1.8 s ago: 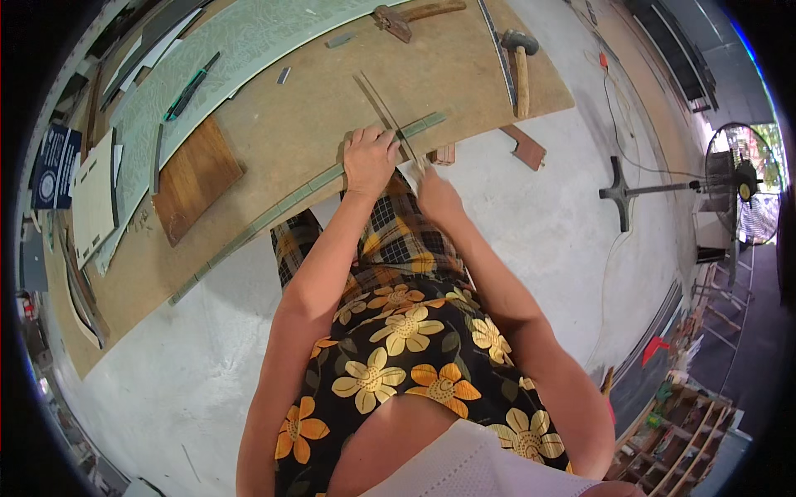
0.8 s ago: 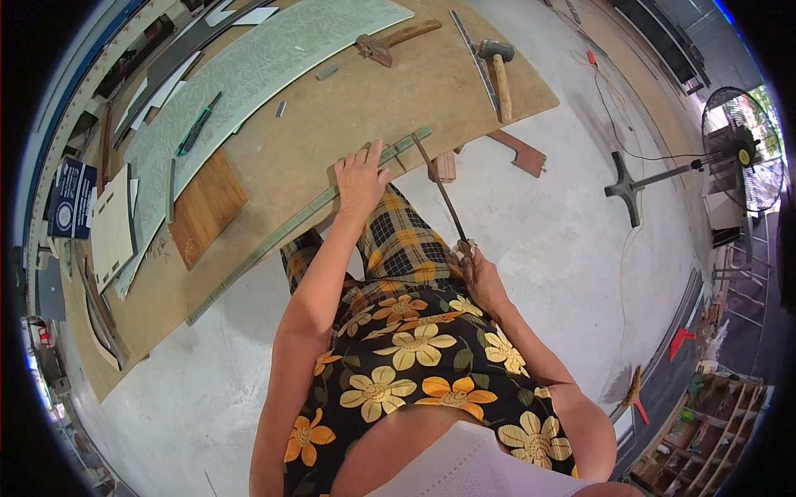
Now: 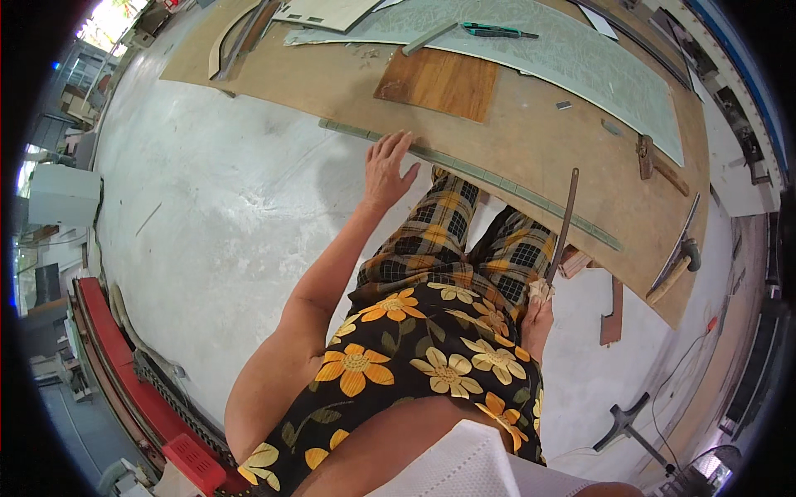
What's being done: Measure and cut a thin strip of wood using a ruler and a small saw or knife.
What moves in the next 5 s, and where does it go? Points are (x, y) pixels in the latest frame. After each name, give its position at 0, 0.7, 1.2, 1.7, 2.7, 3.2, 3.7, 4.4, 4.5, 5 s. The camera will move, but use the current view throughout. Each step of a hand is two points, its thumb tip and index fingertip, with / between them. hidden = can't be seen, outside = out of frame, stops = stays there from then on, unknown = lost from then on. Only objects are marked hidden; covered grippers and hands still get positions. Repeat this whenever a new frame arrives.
long thin green strip: (473, 171) (492, 187) (549, 185) (556, 195) stops
hacksaw blade with cloth-wrapped handle: (562, 239) (564, 237) (573, 238) (545, 206) (531, 198) stops
left hand: (416, 164)/(410, 133) (426, 181)/(426, 167) (508, 185)/(510, 172) (513, 195)/(517, 180) (514, 202)/(516, 188) (514, 203)/(515, 184) (496, 180)/(492, 160) (522, 202)/(525, 188) stops
right hand: (538, 296)/(539, 287) (533, 296)/(532, 291) (539, 297)/(539, 294) (531, 273)/(539, 268) (520, 267)/(531, 260) stops

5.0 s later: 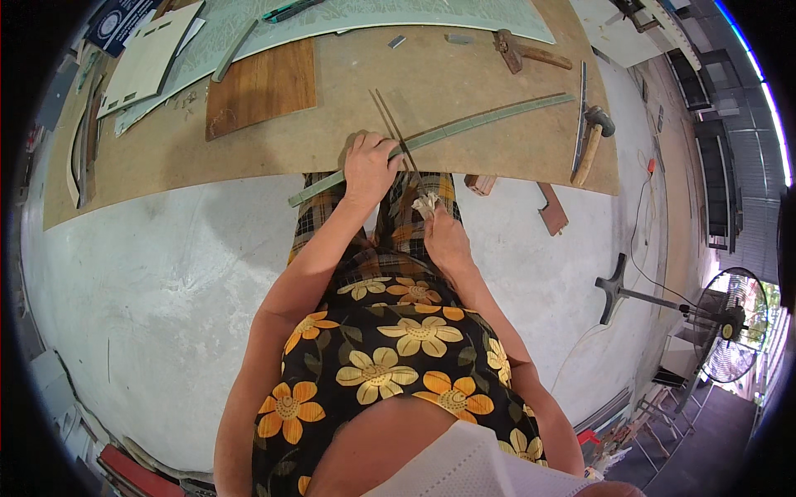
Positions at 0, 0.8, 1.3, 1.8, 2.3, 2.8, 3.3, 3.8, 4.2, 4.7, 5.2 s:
hacksaw blade with cloth-wrapped handle: (404, 145) (403, 143) (402, 141) (405, 135) (401, 123) (402, 121) (402, 122) (402, 130) (411, 150) stops
right hand: (429, 219)/(436, 214) (426, 214)/(434, 204) (427, 209)/(434, 201) (428, 203)/(434, 201) (422, 190)/(429, 182) (422, 185)/(429, 181) (422, 190)/(429, 181) (426, 196)/(433, 189) (433, 218)/(440, 209) stops

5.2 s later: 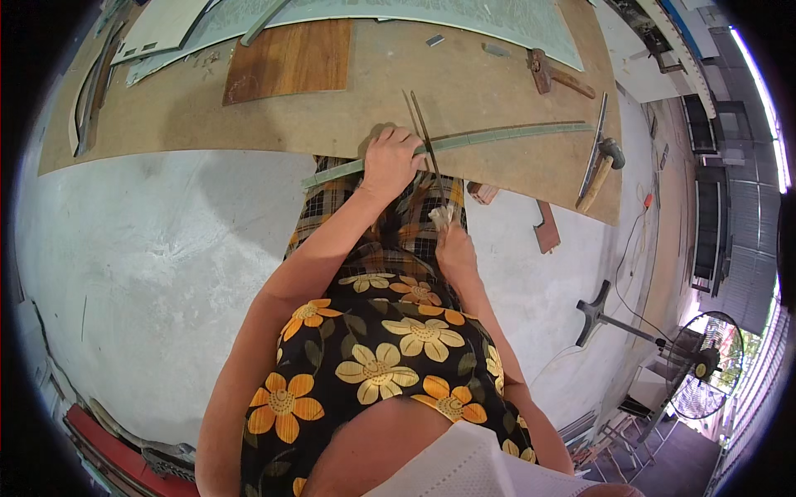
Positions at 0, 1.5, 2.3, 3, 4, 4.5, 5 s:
hacksaw blade with cloth-wrapped handle: (432, 152) (434, 157) (428, 134) (427, 126) (464, 155) (450, 161) (431, 142)
right hand: (441, 223)/(447, 217) (441, 227)/(444, 227) (438, 203)/(444, 205) (435, 193)/(441, 187) (455, 237)/(452, 238) (438, 244)/(440, 242) (435, 216)/(439, 215)

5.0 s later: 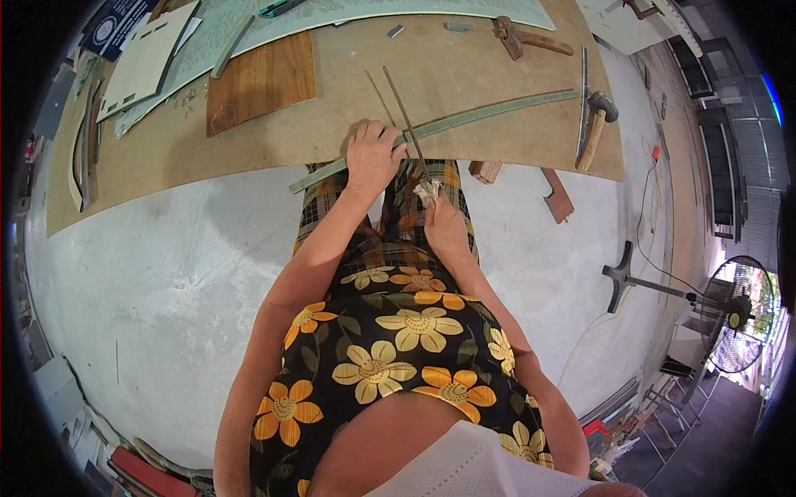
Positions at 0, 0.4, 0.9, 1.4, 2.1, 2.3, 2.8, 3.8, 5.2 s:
hacksaw blade with cloth-wrapped handle: (410, 129) (409, 132) (402, 122) (402, 119) (408, 135) (401, 110) (400, 110) (399, 111) (412, 134)
right hand: (429, 201)/(434, 199) (427, 201)/(436, 197) (423, 187)/(430, 189) (421, 188)/(428, 184) (431, 212)/(440, 204) (420, 177)/(428, 173) (420, 175)/(426, 176) (421, 181)/(427, 180) (431, 208)/(437, 204)

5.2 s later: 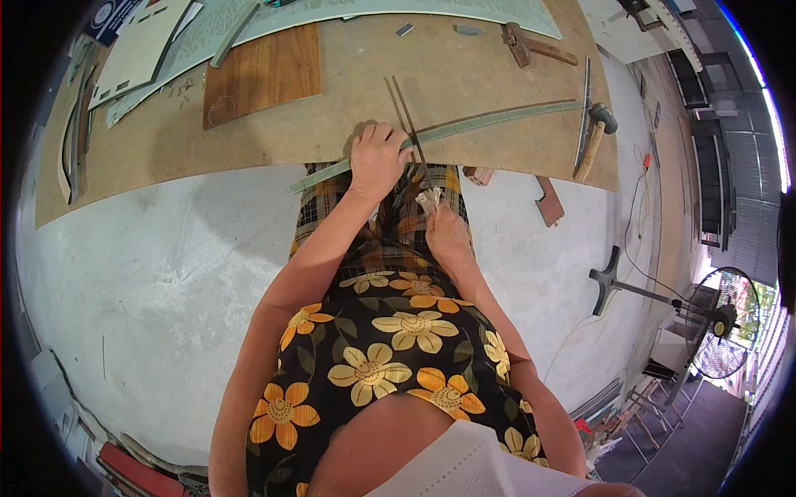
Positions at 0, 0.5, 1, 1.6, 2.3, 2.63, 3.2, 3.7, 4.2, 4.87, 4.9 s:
hacksaw blade with cloth-wrapped handle: (415, 137) (406, 110) (408, 114) (408, 109) (427, 136) (415, 142) (417, 134) (415, 136) (404, 109) (409, 123) (411, 127)
left hand: (407, 151)/(403, 138) (408, 151)/(403, 138) (407, 152)/(404, 138) (407, 151)/(403, 138) (394, 156)/(387, 134) (372, 165)/(366, 144) (396, 158)/(392, 135) (402, 152)/(401, 137) stops
right hand: (431, 212)/(437, 208) (424, 179)/(429, 178) (425, 186)/(428, 177) (423, 181)/(428, 175) (440, 217)/(443, 223) (429, 215)/(435, 221) (432, 209)/(438, 213) (432, 210)/(438, 211) (421, 173)/(428, 175) (425, 188)/(433, 188) (427, 198)/(435, 197)

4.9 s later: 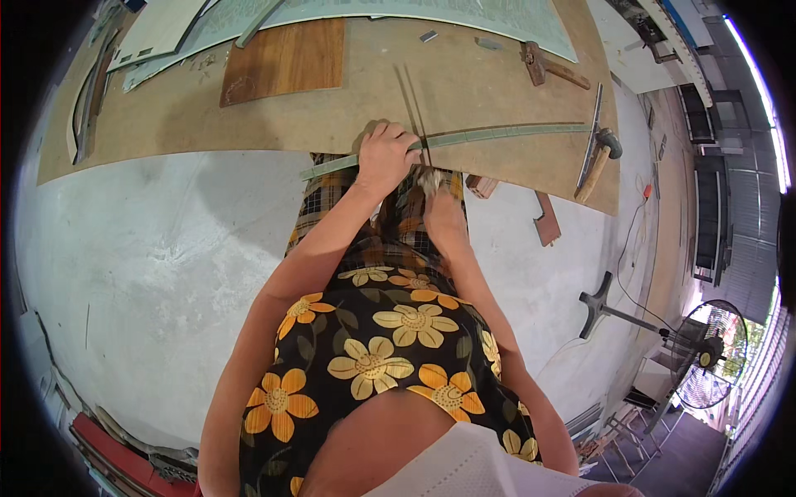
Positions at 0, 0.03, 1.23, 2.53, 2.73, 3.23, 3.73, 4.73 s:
hacksaw blade with cloth-wrapped handle: (422, 125) (422, 130) (430, 157) (441, 161) (441, 157) (434, 141) (431, 141) (426, 141)
left hand: (413, 153)/(413, 142) (412, 153)/(413, 141) (413, 152)/(412, 140) (341, 171)/(341, 156) (340, 171)/(340, 156) (341, 175)/(341, 160) (344, 178)/(343, 162) (347, 178)/(344, 159)
right hand: (430, 191)/(437, 192) (431, 201)/(439, 201) (439, 228)/(444, 223) (442, 235)/(442, 236) (442, 229)/(442, 231) (437, 214)/(439, 217) stops

